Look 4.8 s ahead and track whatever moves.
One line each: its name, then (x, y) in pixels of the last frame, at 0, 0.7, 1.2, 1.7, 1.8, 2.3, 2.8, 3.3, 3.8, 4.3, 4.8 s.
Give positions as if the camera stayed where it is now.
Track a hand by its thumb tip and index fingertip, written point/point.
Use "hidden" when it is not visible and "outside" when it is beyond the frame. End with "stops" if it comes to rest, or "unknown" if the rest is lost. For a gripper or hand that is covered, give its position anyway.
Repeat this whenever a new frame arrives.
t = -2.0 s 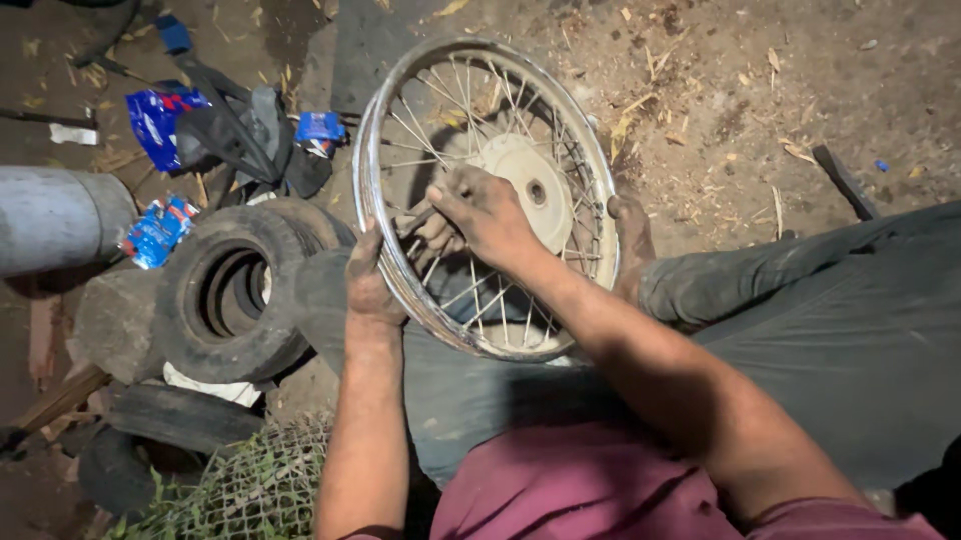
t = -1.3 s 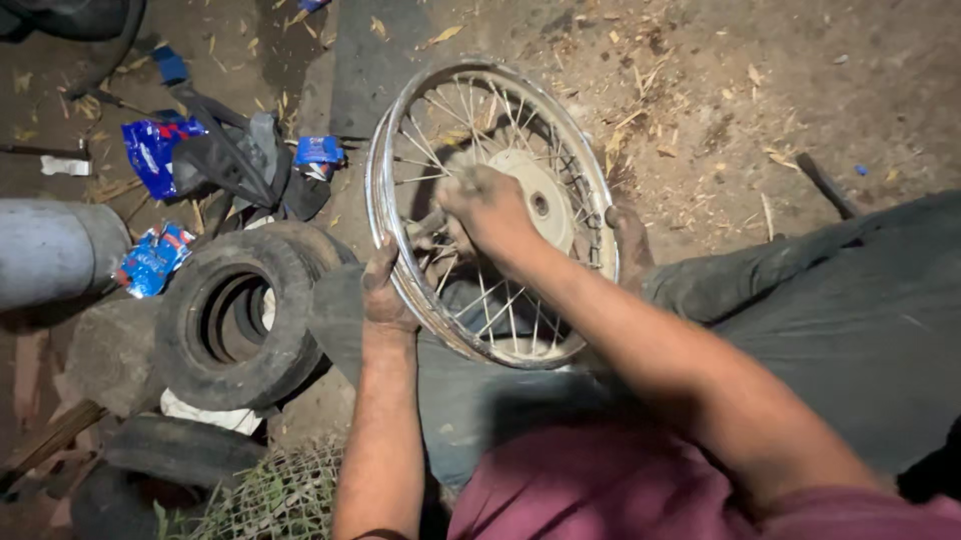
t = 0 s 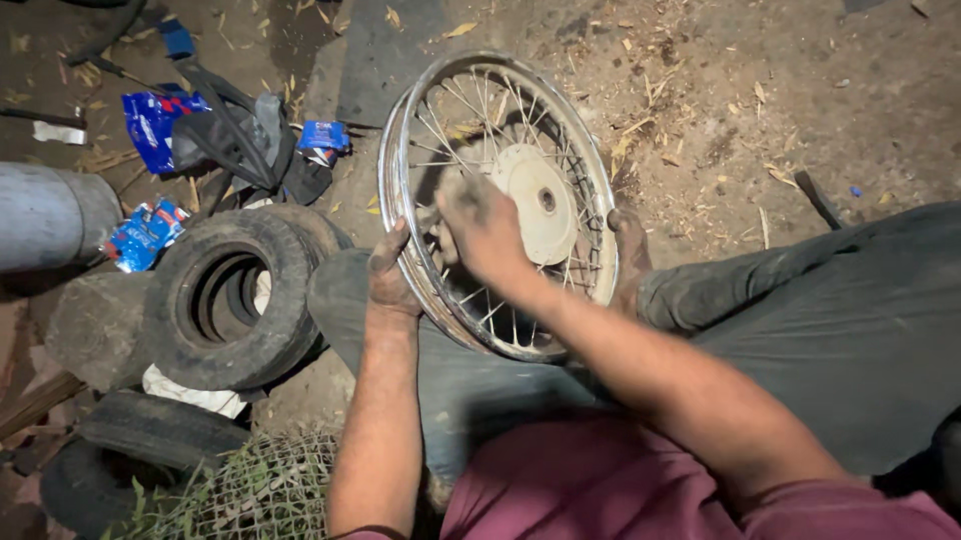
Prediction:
small metal spoke wrench: (432, 219) (447, 250) (439, 219) (431, 190) (432, 192) (436, 203) (435, 199) (439, 216) (445, 224) (453, 231) (454, 242)
right hand: (432, 203)/(440, 208) (448, 251)/(457, 238) (430, 219)/(439, 195) (423, 173)/(430, 191) (433, 212)/(451, 211) (436, 178)/(442, 191) (438, 174)/(440, 187) (461, 194)/(466, 203) (466, 223)/(471, 226) (470, 237)/(475, 225) (450, 246)/(457, 235)

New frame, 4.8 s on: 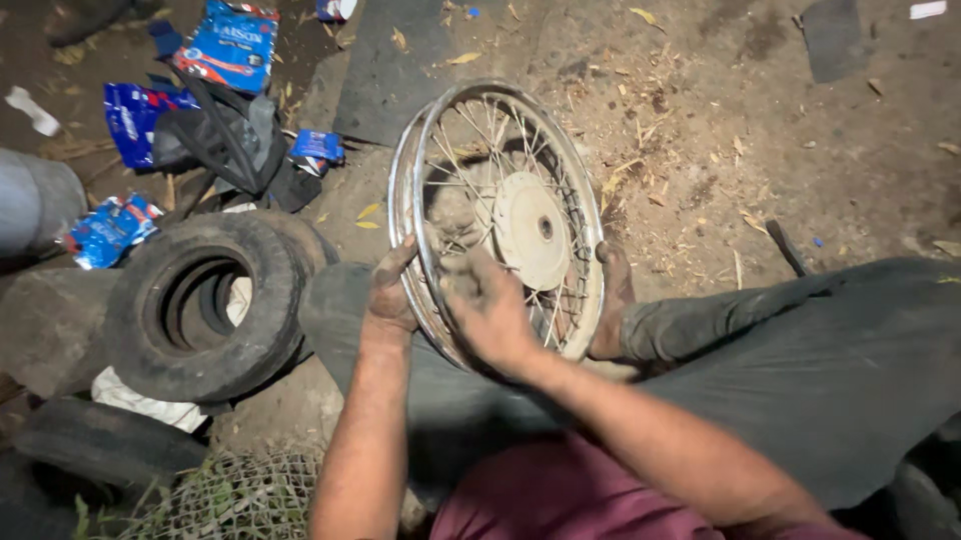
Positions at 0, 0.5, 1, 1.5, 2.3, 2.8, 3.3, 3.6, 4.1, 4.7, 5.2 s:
small metal spoke wrench: (453, 266) (437, 235) (439, 222) (444, 236) (437, 232) (436, 226) (446, 236) stops
right hand: (450, 270)/(456, 260) (445, 208)/(450, 219) (440, 190)/(445, 209) (459, 212)/(458, 221) (439, 206)/(457, 210) (444, 194)/(442, 204) (470, 210)/(472, 223) (442, 266)/(449, 253) (440, 201)/(445, 221) (447, 209)/(455, 222) (451, 209)/(452, 213)

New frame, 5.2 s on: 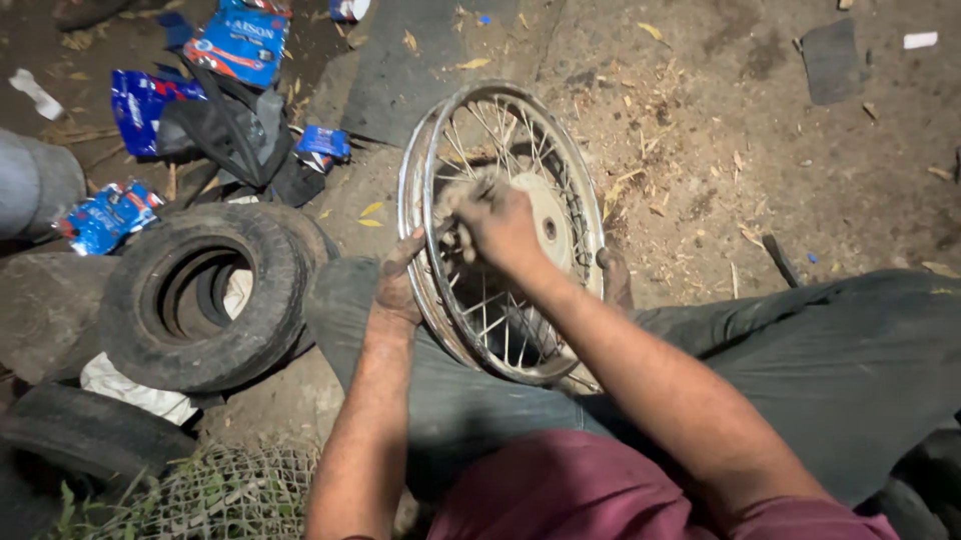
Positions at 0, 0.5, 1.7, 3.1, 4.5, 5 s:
small metal spoke wrench: (447, 225) (445, 218) (448, 218) (498, 251) (460, 269) (458, 249)
left hand: (420, 226)/(450, 221) (419, 231)/(445, 234) (420, 234)/(448, 225) (396, 228)/(423, 240) (422, 261)/(429, 250) (423, 255)/(437, 231)
right hand: (456, 203)/(457, 207) (448, 194)/(452, 210) (453, 194)/(453, 208) (493, 244)/(489, 249) (470, 266)/(475, 250) (445, 212)/(447, 183)

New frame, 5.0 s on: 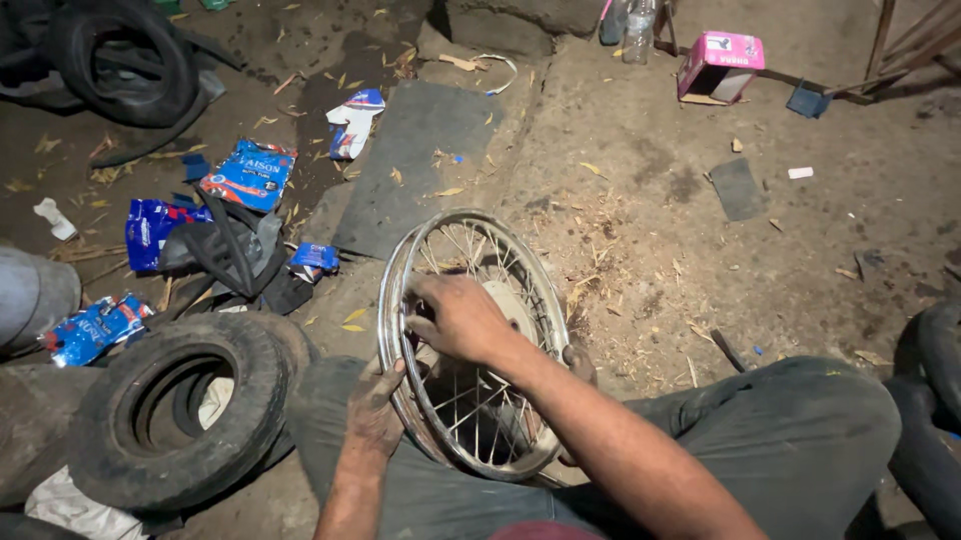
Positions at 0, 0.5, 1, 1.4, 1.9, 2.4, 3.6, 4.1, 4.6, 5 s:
small metal spoke wrench: (432, 356) (430, 338) (433, 347) (433, 378) (431, 372) (434, 384) (436, 340) (450, 341) (459, 354) (457, 363)
left hand: (400, 362)/(413, 340) (393, 366)/(401, 354) (399, 360)/(410, 352) (393, 366)/(406, 360) (396, 364)/(408, 356) (397, 363)/(407, 350) (409, 362)/(416, 350) (413, 359)/(412, 330) (412, 352)/(426, 339) (410, 355)/(421, 342)
right hand: (420, 323)/(423, 298) (435, 341)/(440, 315) (443, 351)/(457, 339) (431, 390)/(436, 371) (439, 374)/(438, 363) (437, 399)/(451, 386) (440, 336)/(438, 313) (443, 347)/(458, 328) (453, 366)/(462, 349) (450, 375)/(449, 345)

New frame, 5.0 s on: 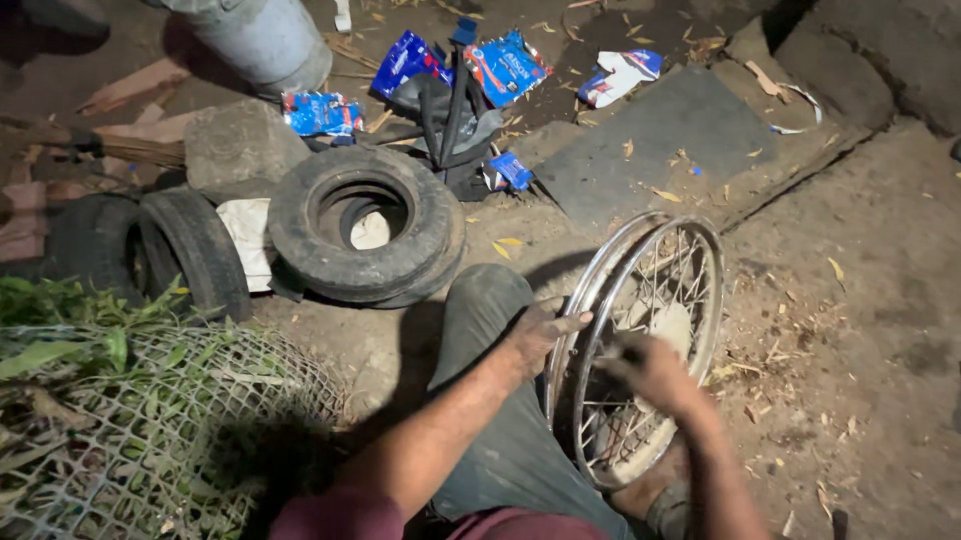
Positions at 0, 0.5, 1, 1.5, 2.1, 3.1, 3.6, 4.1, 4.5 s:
small metal spoke wrench: (610, 353) (619, 331) (628, 309) (631, 298) hidden (567, 342) stops
left hand: (586, 318)/(595, 312) (589, 318)/(593, 309) (589, 321)/(592, 307) (587, 320)/(596, 311) (564, 323)/(579, 316) (538, 301)/(547, 318) (552, 310)/(555, 328) stops
right hand: (600, 358)/(611, 332) (619, 345)/(626, 344) (640, 309)/(659, 309) (640, 310)/(650, 290) (613, 323)/(624, 302) (570, 357)/(584, 329) (571, 351)/(577, 328) stops

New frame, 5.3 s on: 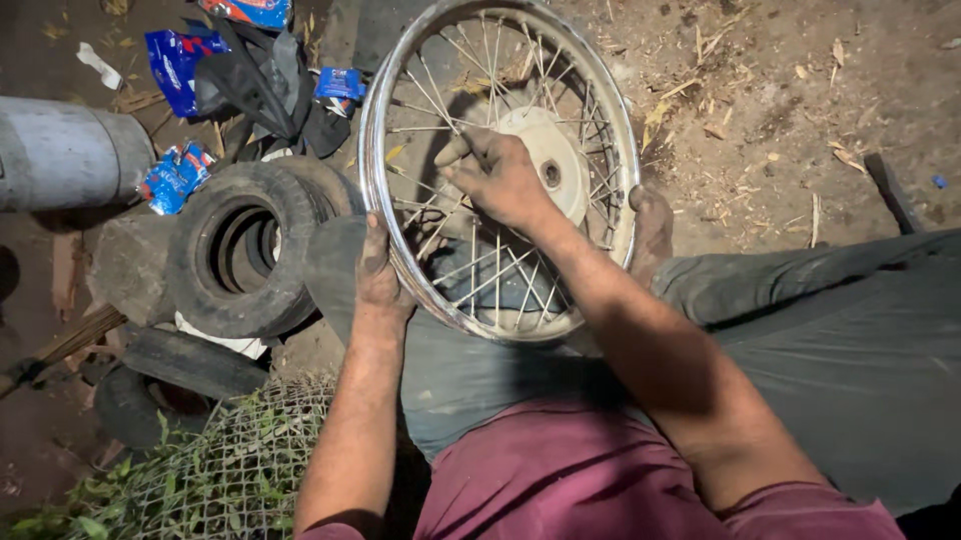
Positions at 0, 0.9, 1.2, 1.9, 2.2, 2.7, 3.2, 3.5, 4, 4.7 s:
spoked metal wheel rim: (500, 168) (641, 140) (749, 180) (792, 157) (801, 161) (807, 157) (784, 150) (785, 149) (758, 169) (675, 180)
small metal spoke wrench: (471, 148) (722, 150) (863, 151) (932, 153) (958, 161) (960, 167) (928, 153) (913, 142) (949, 189) (892, 222)
left hand: (369, 217)/(399, 206) (655, 213)/(670, 190) (711, 235)/(743, 214) (722, 239)/(765, 235) (728, 239)/(770, 239) (737, 240)/(774, 239) (703, 227)/(757, 219) (710, 226)/(762, 222) (725, 241)/(750, 233) (647, 249)/(644, 257)
right hand: (446, 177)/(445, 164) (598, 240)/(622, 205) (825, 162)/(840, 151) (914, 151)/(908, 149) (934, 156)/(936, 148) (938, 155)/(947, 140) (906, 150)/(886, 148) (892, 140)/(880, 141) (918, 166)/(890, 174) (858, 211)/(848, 246)

